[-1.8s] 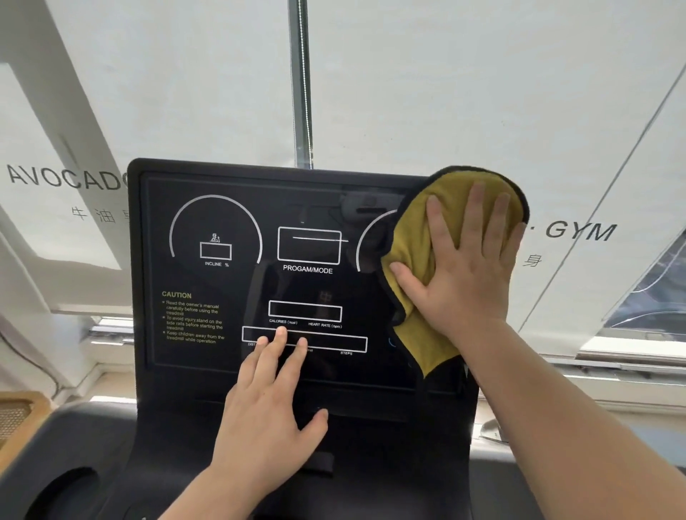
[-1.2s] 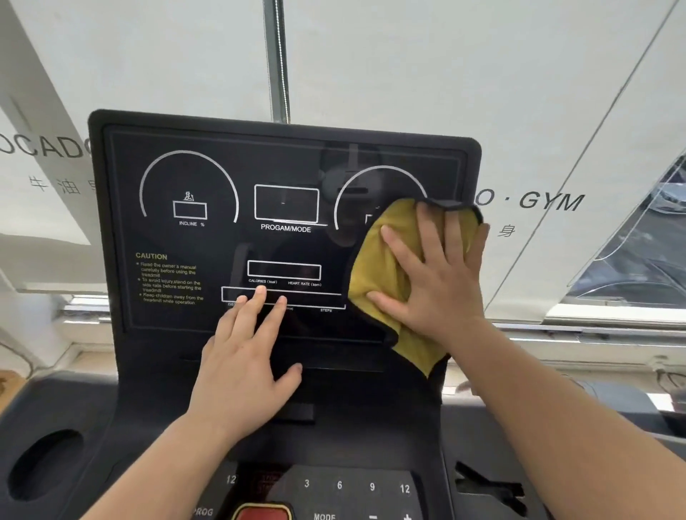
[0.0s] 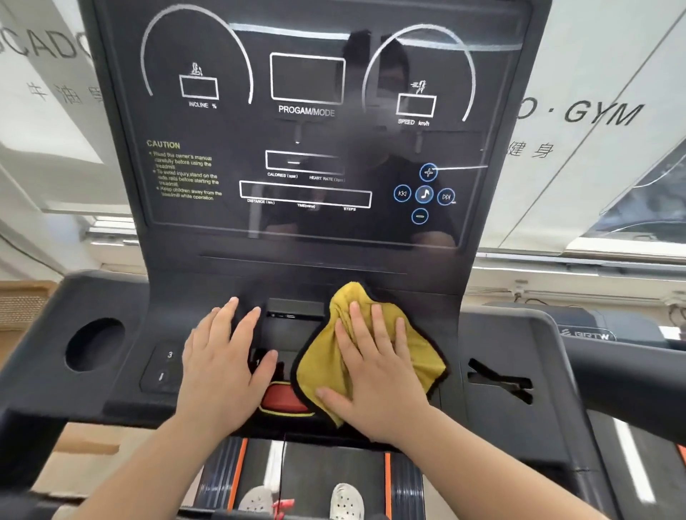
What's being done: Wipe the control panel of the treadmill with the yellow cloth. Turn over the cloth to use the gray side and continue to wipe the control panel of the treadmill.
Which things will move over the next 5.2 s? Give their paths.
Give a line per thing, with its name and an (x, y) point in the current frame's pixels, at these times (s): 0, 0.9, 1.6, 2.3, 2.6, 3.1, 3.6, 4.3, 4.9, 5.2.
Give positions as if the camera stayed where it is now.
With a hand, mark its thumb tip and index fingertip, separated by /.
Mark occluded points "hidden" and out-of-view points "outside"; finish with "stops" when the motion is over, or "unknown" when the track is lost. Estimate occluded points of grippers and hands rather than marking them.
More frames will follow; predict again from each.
yellow and gray cleaning cloth: (367, 354) (405, 409) (398, 359) (391, 399) (395, 397) (397, 389) (388, 379) (404, 350) (411, 355) (387, 394)
left hand: (271, 352)/(253, 317) (355, 386)/(347, 365) (350, 299)/(365, 291) (356, 372)/(349, 360) (340, 319)/(322, 334) (339, 336)/(328, 333) (356, 337)/(359, 310) (273, 353)/(264, 329) (237, 367)/(224, 347) (227, 359)/(215, 338)
right hand: (319, 387)/(340, 322) (370, 436)/(394, 396) (465, 295)/(455, 287) (410, 458)/(443, 436) (447, 316)/(462, 315) (472, 318)/(465, 304) (373, 393)/(394, 358) (343, 330)/(408, 282) (356, 335)/(408, 288) (327, 430)/(336, 371)

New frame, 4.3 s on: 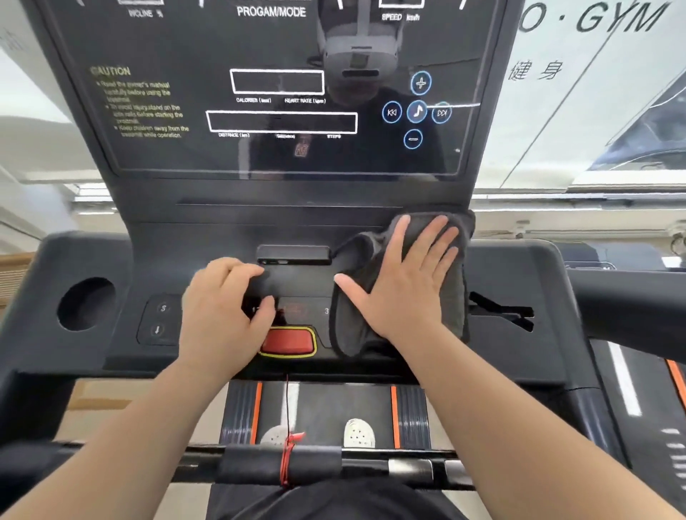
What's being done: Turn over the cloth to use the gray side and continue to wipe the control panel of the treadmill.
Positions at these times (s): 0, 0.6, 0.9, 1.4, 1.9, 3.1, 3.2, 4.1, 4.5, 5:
yellow and gray cleaning cloth: (402, 287) (409, 292) (386, 331) (339, 280) (340, 311) (182, 322) (173, 320) (194, 322) (152, 299) (156, 193)
left hand: (267, 299)/(256, 276) (231, 315)/(217, 297) (221, 309)/(207, 289) (167, 306)/(160, 285) (134, 327)/(133, 292) (80, 323)/(87, 293) (80, 322)/(86, 292) (84, 324)/(87, 288) (61, 312)/(73, 278) (50, 185)/(61, 149)
right hand: (338, 272)/(404, 218) (352, 276)/(404, 225) (328, 368)/(334, 313) (278, 251)/(345, 224) (297, 306)/(323, 268) (126, 344)/(162, 293) (120, 352)/(146, 297) (154, 374)/(180, 299) (97, 317)/(124, 250) (125, 221)/(128, 129)

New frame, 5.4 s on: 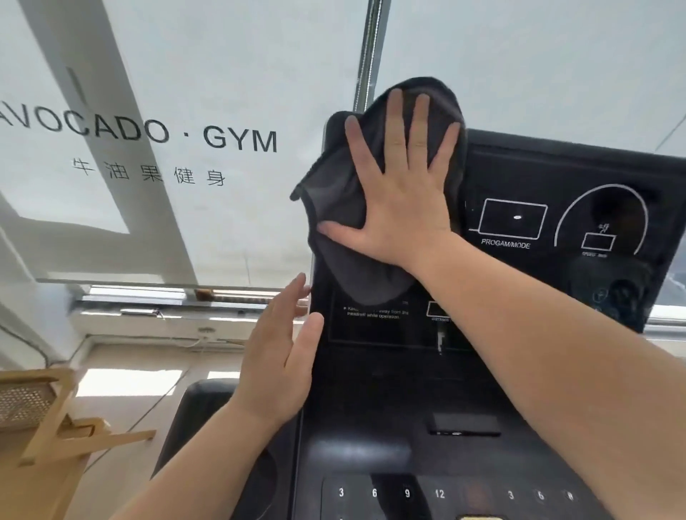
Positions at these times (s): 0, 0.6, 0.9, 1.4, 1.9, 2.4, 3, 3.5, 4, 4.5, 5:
yellow and gray cleaning cloth: (384, 191) (392, 287) (397, 197) (411, 317) (373, 223) (430, 305) (396, 302) (481, 201) (424, 322) (455, 227) (513, 286)
left hand: (312, 316)/(303, 269) (313, 327)/(318, 295) (297, 324)/(314, 297) (289, 328)/(313, 306) (275, 339)/(282, 306) (303, 339)/(309, 311) (344, 301)/(309, 261) (356, 315)/(322, 265) (368, 311)/(322, 264) (354, 311)/(317, 266) (374, 318)/(320, 263)
right hand: (321, 218)/(358, 118) (355, 328)/(320, 263) (344, 222)/(340, 131) (371, 350)/(343, 298) (312, 244)/(342, 160) (383, 331)/(385, 250) (344, 320)/(358, 246) (410, 205)/(473, 125) (377, 339)/(416, 261) (387, 244)/(461, 152) (449, 296)/(509, 215)

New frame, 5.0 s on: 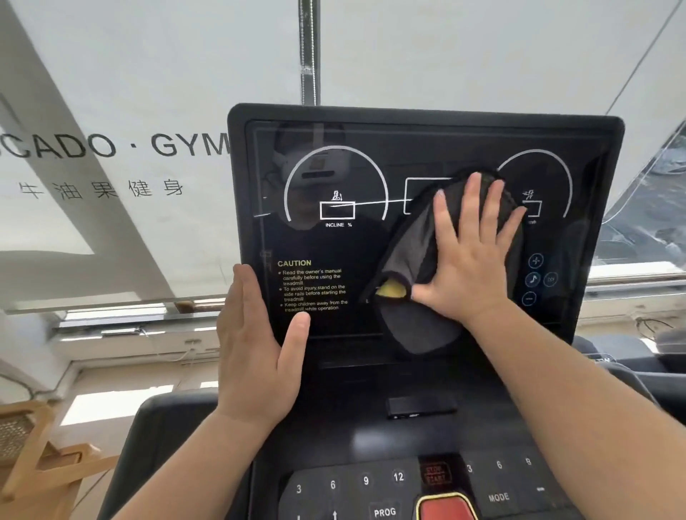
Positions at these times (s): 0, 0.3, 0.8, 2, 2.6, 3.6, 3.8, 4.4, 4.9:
yellow and gray cleaning cloth: (450, 263) (382, 215) (456, 316) (491, 182) (560, 203) (536, 276) (540, 348) (540, 403) (581, 464)
left hand: (297, 312)/(242, 263) (318, 326)/(255, 261) (372, 367)/(326, 308) (414, 303)/(376, 248) (443, 281)/(399, 232) (458, 378)/(426, 335) (458, 400)/(428, 359) (463, 445)/(436, 402) (487, 506)/(456, 467)
right hand: (392, 281)/(439, 192) (318, 245)/(367, 143) (421, 341)/(416, 274) (436, 217)/(468, 110) (494, 220)/(518, 135) (470, 294)/(482, 228) (500, 362)/(493, 311) (491, 432)/(506, 356) (544, 501)/(511, 416)

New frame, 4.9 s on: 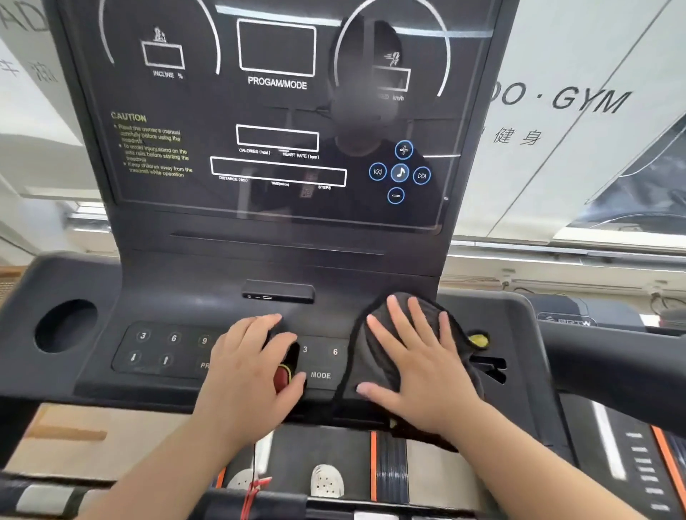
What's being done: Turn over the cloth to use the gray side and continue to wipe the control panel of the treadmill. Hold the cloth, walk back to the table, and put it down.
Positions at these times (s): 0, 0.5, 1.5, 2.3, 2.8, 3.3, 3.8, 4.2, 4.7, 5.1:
yellow and gray cleaning cloth: (413, 365) (387, 382) (397, 458) outside hidden hidden hidden hidden hidden hidden
left hand: (299, 377)/(289, 345) (345, 382)/(330, 375) (350, 399)/(339, 393) outside unknown
right hand: (359, 385)/(369, 317) (334, 443)/(353, 355) (462, 516)/(462, 498) unknown

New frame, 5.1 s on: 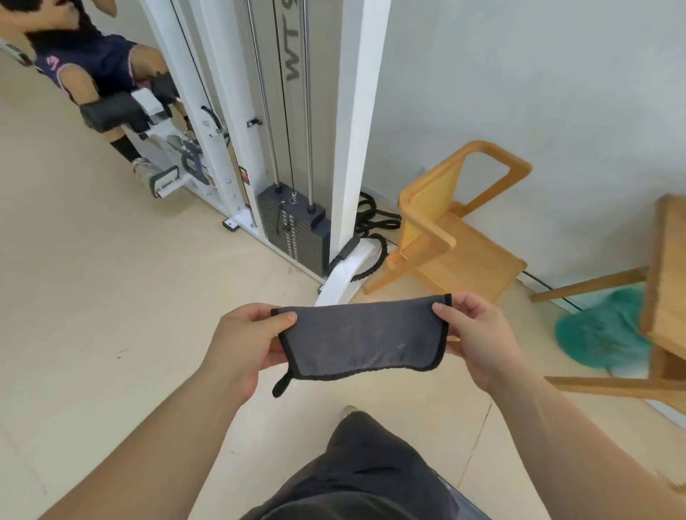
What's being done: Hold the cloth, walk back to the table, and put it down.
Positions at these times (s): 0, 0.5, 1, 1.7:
yellow and gray cleaning cloth: (362, 338) (480, 240) (594, 214) outside
left hand: (292, 320)/(291, 317) (474, 217)/(477, 219) (607, 199)/(611, 201) outside
right hand: (436, 307)/(434, 307) (500, 227)/(501, 225) (619, 218)/(608, 201) outside

